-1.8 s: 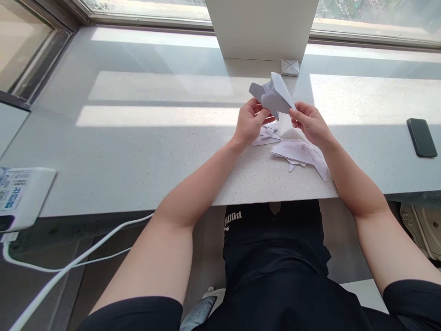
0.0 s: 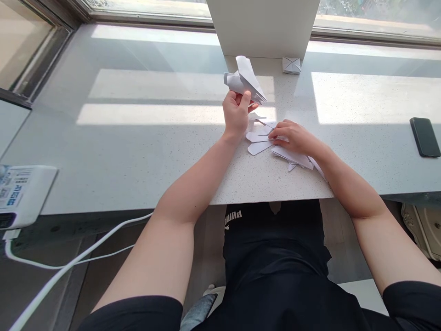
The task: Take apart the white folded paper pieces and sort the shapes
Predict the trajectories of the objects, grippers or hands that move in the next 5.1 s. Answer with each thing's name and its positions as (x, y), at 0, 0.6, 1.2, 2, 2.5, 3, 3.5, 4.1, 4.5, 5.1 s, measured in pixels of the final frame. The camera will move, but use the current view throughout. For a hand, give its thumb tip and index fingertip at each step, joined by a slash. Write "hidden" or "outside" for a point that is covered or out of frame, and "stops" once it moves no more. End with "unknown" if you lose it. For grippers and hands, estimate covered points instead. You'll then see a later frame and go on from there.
bunch of white paper hearts: (245, 82) (245, 82) (273, 96) (277, 98) (278, 99) (280, 102) (281, 106) stops
white folded paper heart: (262, 141) (263, 138) (291, 98) (289, 96) (288, 97) (291, 99) hidden hidden hidden hidden
left hand: (253, 82)/(246, 95) (252, 84)/(249, 96) (279, 102)/(274, 106) (282, 106)/(281, 111) (285, 109)/(285, 112) (282, 111)/(283, 117) (279, 111)/(279, 119) (281, 113)/(280, 117) (279, 114)/(278, 121) (279, 113)/(277, 120)
right hand: (272, 141)/(268, 144) (276, 145)/(273, 143) (275, 113)/(277, 113) (273, 111)/(282, 107) (276, 114)/(284, 108) (276, 114)/(280, 108) (279, 115)/(279, 107) (277, 115)/(278, 109) (277, 115)/(278, 115) (277, 116)/(279, 119)

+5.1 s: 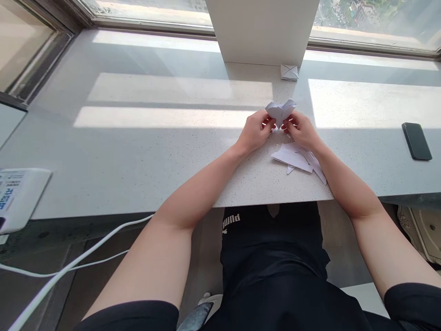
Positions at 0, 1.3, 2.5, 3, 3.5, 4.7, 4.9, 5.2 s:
bunch of white paper hearts: (280, 111) (309, 68) (312, 72) stops
white folded paper boat: (318, 168) (318, 168) (318, 168) (318, 168) (318, 168) (311, 166) (311, 162) (293, 139)
white folded paper boat: (291, 159) (291, 159) (291, 159) (291, 159) (282, 150) (274, 131) stops
white folded paper boat: hidden (296, 150) (296, 150) (296, 150) (282, 144) (276, 121) stops
left hand: (277, 118)/(275, 124) (261, 103)/(258, 113) (257, 105)/(258, 114) (260, 109)/(259, 116) (261, 110)/(260, 117) (268, 138)/(273, 121) (266, 136)/(272, 120) (267, 134)/(271, 119)
right hand: (275, 120)/(277, 123) (318, 78)/(317, 76) unknown

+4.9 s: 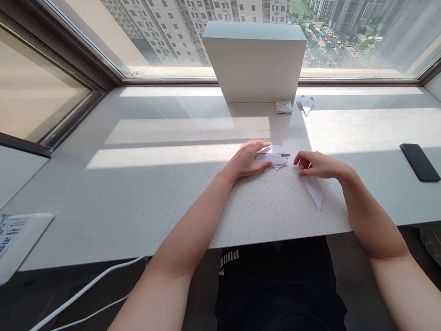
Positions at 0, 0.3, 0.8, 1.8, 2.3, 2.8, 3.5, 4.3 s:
white folded paper boat: (314, 189) (292, 167) (278, 152) (281, 149) (296, 157) (293, 159) (277, 146) (267, 129)
white folded paper boat: (274, 160) (273, 159) (277, 159) (268, 137) (268, 137) (267, 136) (273, 141) (267, 126)
white folded paper boat: (276, 150) (275, 150) (272, 151) (262, 156) (262, 156) (262, 156) (262, 156) (274, 152)
left hand: (267, 163)/(272, 147) (268, 161)/(272, 146) (272, 155)/(268, 152) (255, 132)/(253, 137) (258, 133)/(254, 138) (256, 132)/(253, 138) (263, 136)/(259, 145) (253, 127)/(252, 133)
right hand: (296, 175)/(296, 167) (292, 148)/(294, 147) (289, 144)/(296, 145) (288, 152)/(291, 146) (294, 145)/(298, 134) (301, 170)/(307, 163) (288, 145)/(290, 140) (285, 151)/(283, 147)

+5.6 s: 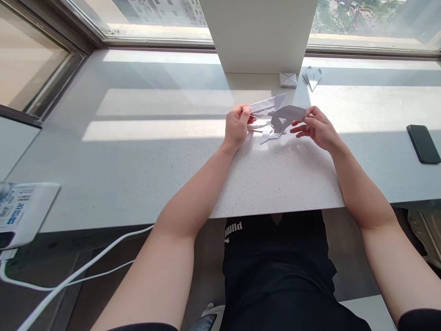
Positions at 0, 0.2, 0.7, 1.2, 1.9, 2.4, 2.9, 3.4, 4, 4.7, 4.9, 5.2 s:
white folded paper boat: (289, 113) (287, 114) (289, 112) (304, 119) (277, 126) (283, 124) stops
white folded paper butterfly: (278, 124) (277, 122) (280, 130) (283, 134) stops
left hand: (253, 103)/(252, 110) (254, 102)/(252, 110) (254, 102)/(252, 111) (255, 105)/(254, 111) (277, 125)/(273, 125) (270, 124)/(271, 122) (266, 121)/(268, 120) (265, 119)/(267, 120) (261, 121)/(265, 120) stops
right hand: (296, 119)/(305, 118) (295, 123)/(304, 119) (294, 115)/(299, 113) (305, 107)/(309, 97) (281, 124)/(280, 126) (282, 128)/(283, 113) (291, 122)/(293, 117) (294, 120)/(295, 117) (295, 120)/(294, 117) (294, 119)/(296, 118) (292, 119)/(294, 114) (294, 120)/(295, 114)

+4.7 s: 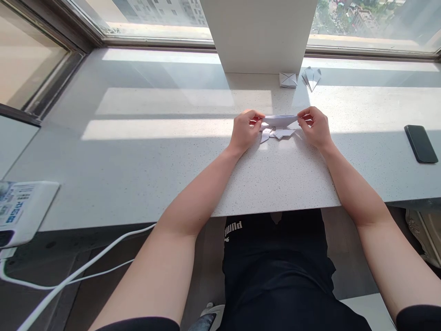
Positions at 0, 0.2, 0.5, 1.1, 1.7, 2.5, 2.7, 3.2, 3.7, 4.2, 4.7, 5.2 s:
white folded paper boat: (280, 121) (280, 120) (281, 121) (290, 100) (288, 97) stops
white folded paper butterfly: (283, 133) (283, 133) (283, 133) (283, 133) (283, 133) (283, 133) (282, 133) (276, 129) (273, 114) (265, 107) (266, 108) (268, 111)
white folded paper butterfly: hidden hidden hidden hidden hidden hidden hidden (281, 134) (278, 131) (280, 128) (288, 119) (286, 119)
left hand: (260, 121)/(264, 120) (260, 121)/(264, 121) (262, 120)/(263, 120) (264, 114)/(262, 112) (267, 113)/(263, 113) (264, 120)/(265, 116) (265, 124)/(267, 118) (272, 135)/(276, 121) (270, 113)/(264, 123) (260, 107)/(258, 120) (262, 109)/(259, 121) (265, 111)/(261, 121)
right hand: (293, 119)/(295, 117) (292, 119)/(293, 114) (293, 119)/(295, 114) (300, 94)/(311, 91) (298, 92)/(305, 87) (284, 136)/(286, 125) (281, 144)/(282, 131) (281, 129)/(285, 130) (280, 131)/(280, 126) (281, 134)/(282, 131) (287, 113)/(288, 120) (282, 123)/(289, 122)

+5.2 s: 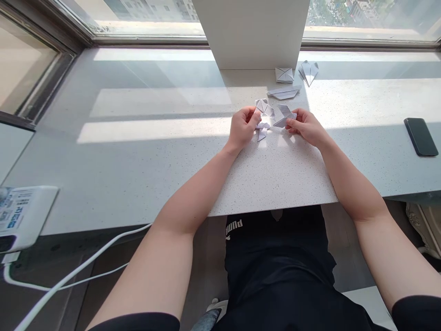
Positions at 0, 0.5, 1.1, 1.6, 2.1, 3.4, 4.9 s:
white folded paper butterfly: (263, 108) (269, 113) (273, 120) stops
white folded paper butterfly: (283, 116) (277, 123) (279, 124) (281, 127) (280, 125) stops
left hand: (262, 108)/(258, 119) (268, 112)/(265, 122) (273, 118)/(272, 128) (279, 125)/(276, 130) (277, 121)/(273, 129) (271, 114)/(260, 119) (276, 116)/(264, 122)
right hand: (279, 120)/(286, 118) (275, 120)/(277, 115) (277, 118)/(278, 115) (275, 120)/(280, 109) (275, 119)/(279, 119) (273, 119)/(280, 121) (276, 118)/(281, 117)

